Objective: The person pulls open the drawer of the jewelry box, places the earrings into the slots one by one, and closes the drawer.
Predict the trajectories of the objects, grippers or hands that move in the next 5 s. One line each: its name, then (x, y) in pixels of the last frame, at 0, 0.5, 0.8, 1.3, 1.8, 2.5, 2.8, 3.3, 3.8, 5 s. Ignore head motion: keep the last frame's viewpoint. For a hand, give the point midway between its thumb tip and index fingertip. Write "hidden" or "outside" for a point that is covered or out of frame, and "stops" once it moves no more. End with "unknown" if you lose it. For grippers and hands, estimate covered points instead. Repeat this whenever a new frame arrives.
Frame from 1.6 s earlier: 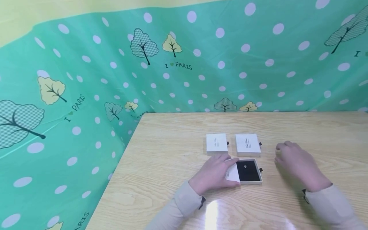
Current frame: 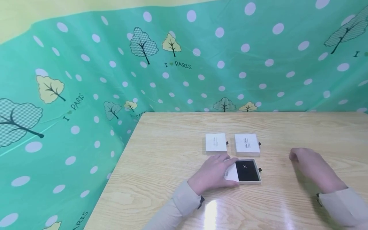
silver star earring: hidden hidden hidden hidden hidden hidden hidden hidden (253, 171) (247, 177)
right hand: (294, 162) (298, 163) (296, 161) (294, 156) (283, 158) (270, 163) (268, 165) (261, 169) (253, 173) (245, 179)

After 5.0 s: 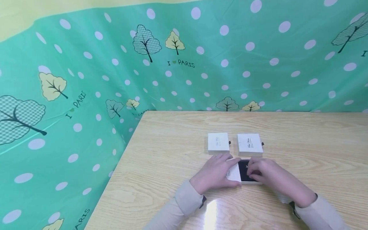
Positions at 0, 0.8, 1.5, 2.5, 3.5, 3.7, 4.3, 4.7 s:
right hand: (248, 180) (248, 181) (248, 179) (249, 167) (254, 168) (252, 167) (246, 165) (245, 164)

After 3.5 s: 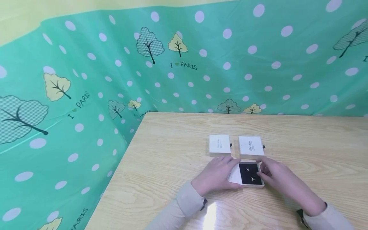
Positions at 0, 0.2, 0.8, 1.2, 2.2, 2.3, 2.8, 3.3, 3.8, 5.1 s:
white jewelry box with sliding drawer: (240, 174) (238, 174) (237, 174) (236, 174) (234, 173) (234, 173) (231, 173) (229, 174) (218, 171) (189, 152)
left hand: (241, 175) (240, 174) (240, 175) (241, 175) (241, 174) (241, 175) (236, 174) (228, 175) (217, 173) (188, 154)
right hand: (256, 170) (253, 169) (248, 167) (246, 167) (237, 170) (235, 170) (234, 171) (234, 171) (224, 169) (196, 154)

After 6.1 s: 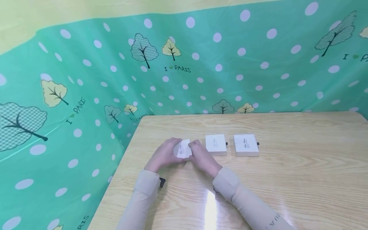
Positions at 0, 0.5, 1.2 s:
left hand: (181, 151) (182, 150) (190, 142)
right hand: (188, 151) (185, 151) (199, 149)

